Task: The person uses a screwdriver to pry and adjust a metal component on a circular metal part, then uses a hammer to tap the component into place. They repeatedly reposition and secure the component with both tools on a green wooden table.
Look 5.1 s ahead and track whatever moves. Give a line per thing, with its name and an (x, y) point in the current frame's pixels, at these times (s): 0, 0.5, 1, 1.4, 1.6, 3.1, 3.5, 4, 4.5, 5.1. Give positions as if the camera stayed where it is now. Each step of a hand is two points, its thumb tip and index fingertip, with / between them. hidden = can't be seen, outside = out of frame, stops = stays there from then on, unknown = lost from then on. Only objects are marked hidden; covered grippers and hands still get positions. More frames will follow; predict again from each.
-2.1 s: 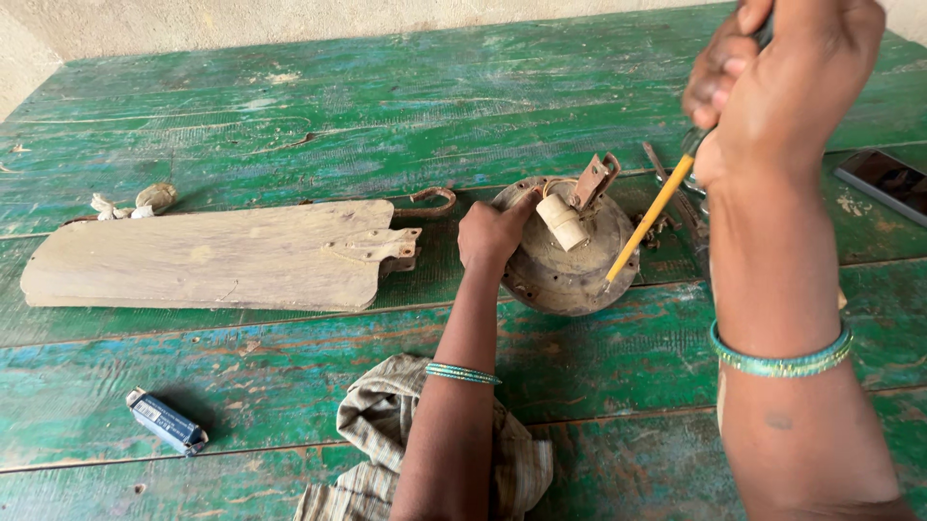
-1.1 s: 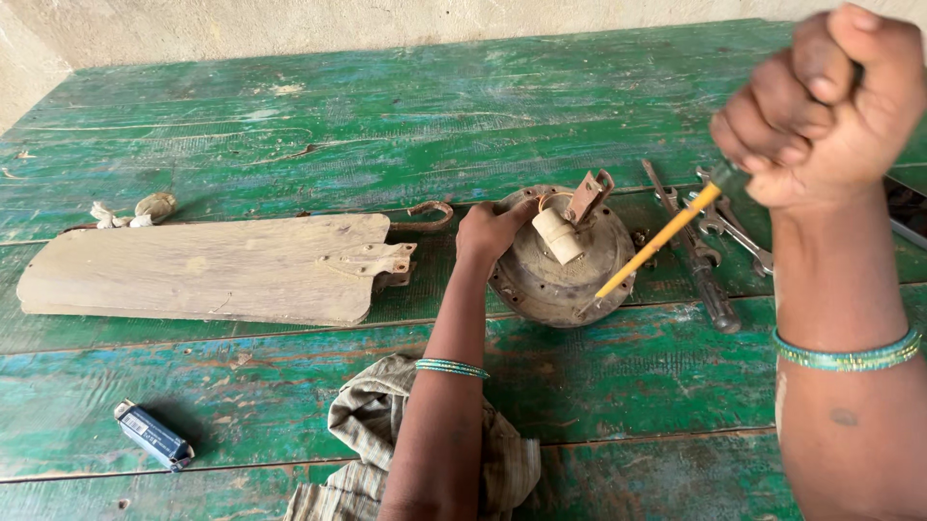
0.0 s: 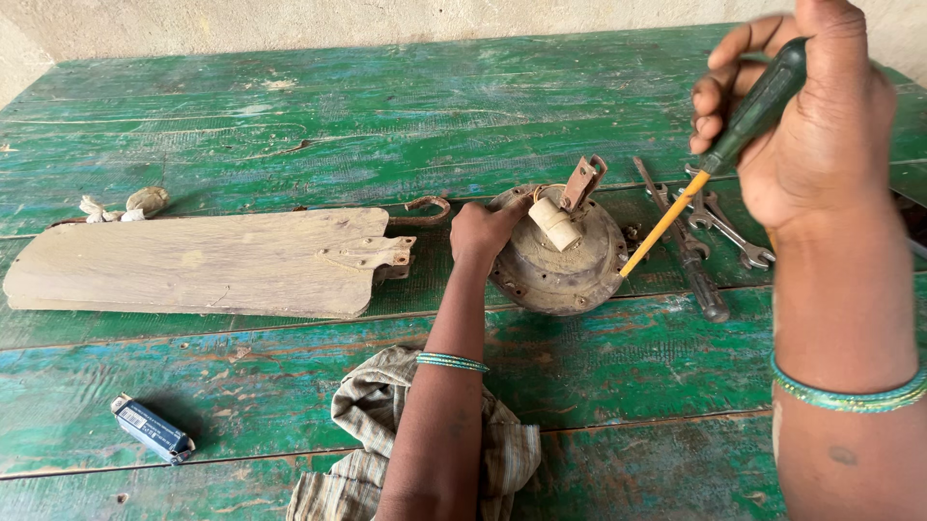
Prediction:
screwdriver with yellow shaft and green handle: (700, 181) (713, 200) (707, 206) (710, 222) (706, 225) (736, 179) (735, 179) (734, 176) (704, 191) (660, 212)
right hand: (826, 36)/(755, 86) (895, 41)/(814, 151) (882, 59)/(824, 165) (881, 82)/(843, 183) (859, 108)/(830, 181) (888, 55)/(849, 109) (884, 62)/(852, 103) (891, 64)/(848, 103) (861, 54)/(811, 112) (839, 20)/(802, 124)

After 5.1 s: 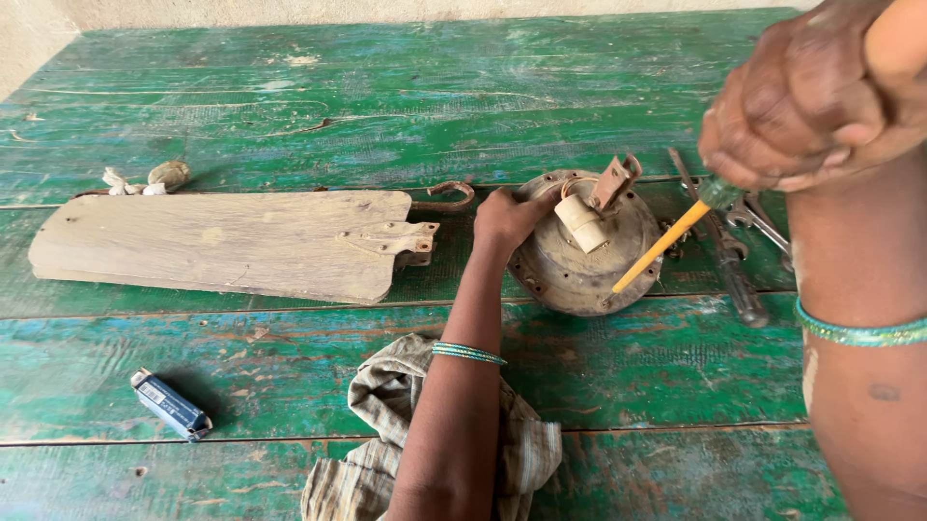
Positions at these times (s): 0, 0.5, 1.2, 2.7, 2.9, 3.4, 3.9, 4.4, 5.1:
screwdriver with yellow shaft and green handle: (700, 210) (698, 183) (720, 181) (720, 221) (737, 220) (723, 158) (671, 172) (699, 168) (696, 176)
left hand: (553, 197)/(517, 203) (558, 198)/(521, 215) (555, 197)/(513, 219) (551, 196)/(514, 210) (555, 201)/(517, 206) (550, 197)/(514, 213) (554, 197)/(515, 211) (550, 199)/(514, 217) (662, 248)/(661, 232)
right hand: (917, 10)/(862, 122) outside/(800, 80) (892, 11)/(844, 76) (881, 71)/(860, 152) (906, 67)/(892, 139) outside/(823, 11) outside/(718, 62) (773, 60)/(742, 65) (753, 76)/(726, 51)

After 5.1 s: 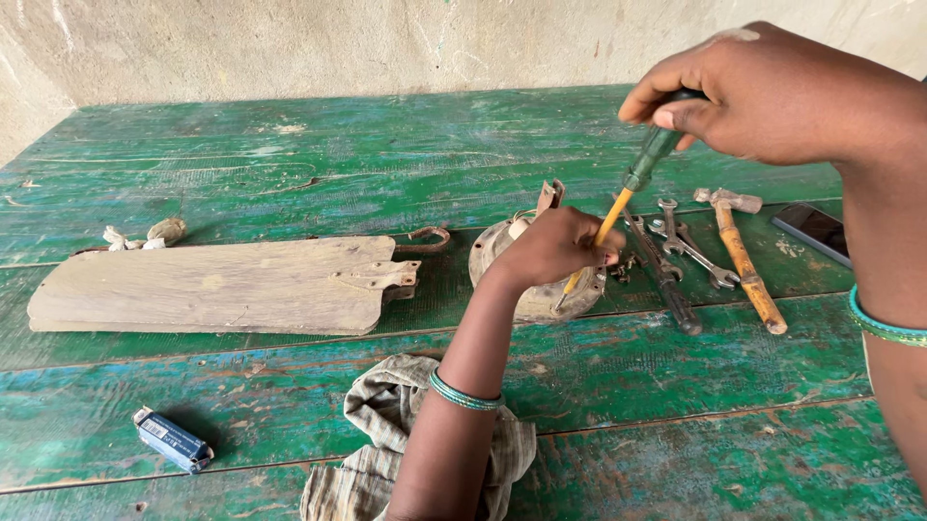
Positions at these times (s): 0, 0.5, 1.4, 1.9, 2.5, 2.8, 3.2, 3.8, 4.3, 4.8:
screwdriver with yellow shaft and green handle: (624, 197) (631, 198) (617, 196) (614, 205) (666, 171) (745, 166) (762, 142) (664, 220) (656, 232) (652, 233)
left hand: (610, 261)/(609, 248) (595, 277)/(597, 259) (597, 283)/(582, 261) (564, 295)/(575, 281) (563, 308)/(550, 293) (560, 306)/(556, 289) (578, 287)/(571, 283) (636, 275)/(638, 267) (634, 279)/(635, 275) (606, 197)/(611, 183)
right hand: (654, 121)/(636, 103) (657, 125)/(650, 107) (650, 132)/(655, 103) (660, 157)/(634, 139) (710, 85)/(717, 83) (836, 79)/(836, 90) (860, 125)/(859, 132) (698, 230)/(700, 235) (672, 252)/(686, 255) (670, 262)/(682, 253)

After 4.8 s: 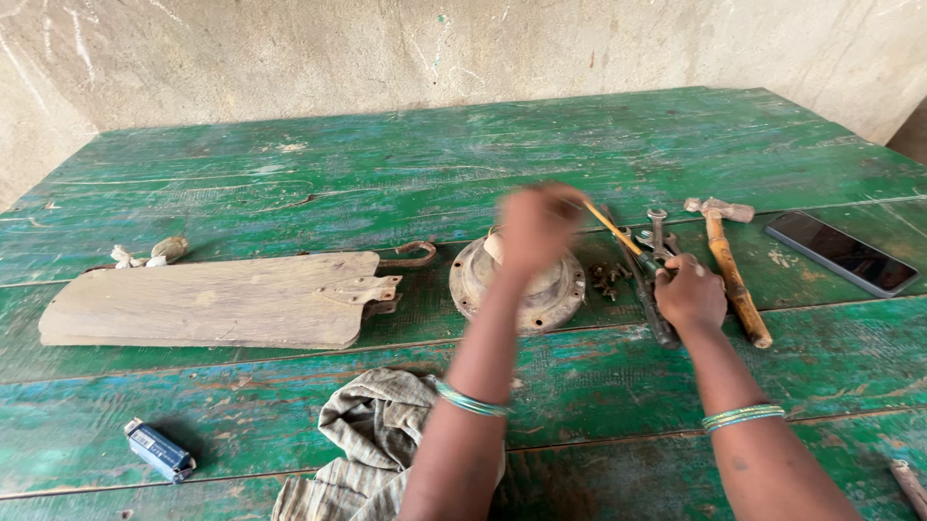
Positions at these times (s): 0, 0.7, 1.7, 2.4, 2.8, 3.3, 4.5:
screwdriver with yellow shaft and green handle: (632, 246) (516, 241) stops
round metal fan motor housing: (517, 279) (517, 280) (508, 266) (503, 267) (503, 267) (518, 272) (519, 273)
left hand: (580, 211)/(585, 198) (462, 249)/(465, 254) (446, 222)/(481, 217) (459, 246)/(469, 203) (458, 249)/(466, 209) (469, 249)/(480, 226) (482, 218)/(492, 196)
right hand: (659, 273)/(672, 264) (507, 223)/(505, 220) (562, 197)/(571, 198) (596, 183)/(581, 210) (586, 187)/(573, 215) (593, 186)/(581, 221) (606, 214)/(596, 214)

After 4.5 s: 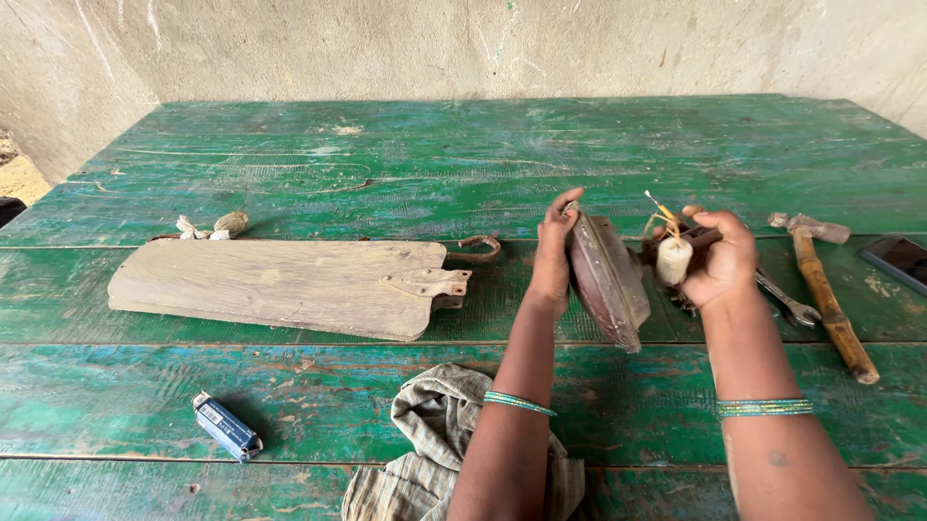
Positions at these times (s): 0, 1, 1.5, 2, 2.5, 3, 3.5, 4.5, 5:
round metal fan motor housing: (611, 276) (606, 259) (586, 267) (589, 270) (600, 270) (602, 267) (571, 263) (578, 263) (580, 262)
left hand: (570, 213)/(578, 189) (592, 222)/(595, 171) (578, 224)/(569, 177) (587, 224)/(581, 176) (607, 228)/(595, 176) (610, 226)/(591, 174) (553, 223)/(547, 176) (581, 209)/(561, 175) (581, 211)/(570, 178)
right hand: (704, 216)/(691, 216) (709, 235)/(708, 242) (689, 213)/(699, 228) (596, 257)/(594, 217) (609, 265)/(604, 226) (611, 255)/(607, 215) (697, 185)/(708, 198) (751, 195)/(718, 234) (756, 197)/(723, 241)

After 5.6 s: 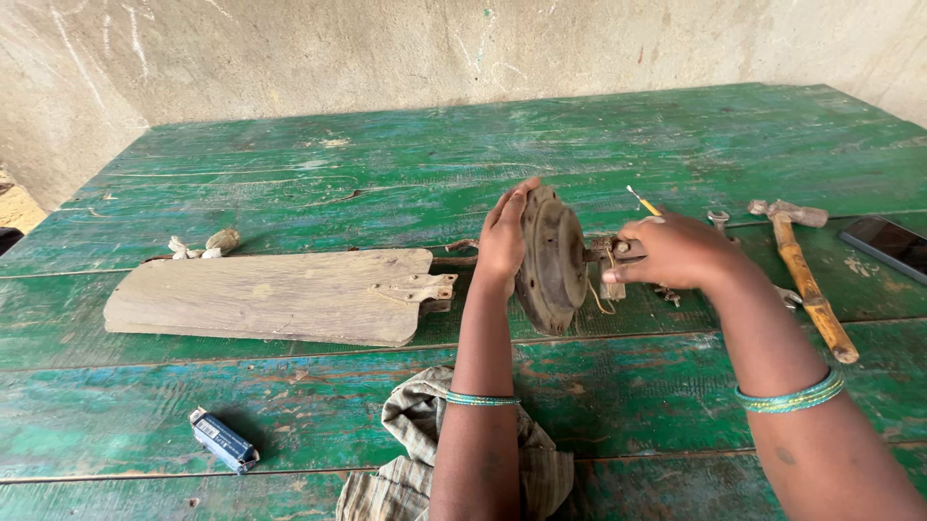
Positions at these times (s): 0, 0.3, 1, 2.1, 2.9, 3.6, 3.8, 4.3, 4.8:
round metal fan motor housing: (553, 259) (546, 258) (581, 260) (555, 259) (556, 259) (575, 255) (575, 255) (555, 241) (549, 240)
left hand: (520, 191)/(537, 177) (509, 199)/(522, 180) (582, 195)/(596, 183) (524, 192)/(545, 187) (531, 197)/(547, 191) (543, 203)/(570, 202) (532, 209)/(574, 224) (498, 203)/(519, 214) (472, 211)/(480, 224)
right hand: (607, 282)/(625, 238) (590, 278)/(620, 248) (615, 311)/(621, 272) (601, 305)/(604, 278) (611, 305)/(608, 274) (609, 305)/(629, 276) (602, 304)/(613, 276) (586, 272)/(607, 277) (571, 254)/(589, 256)

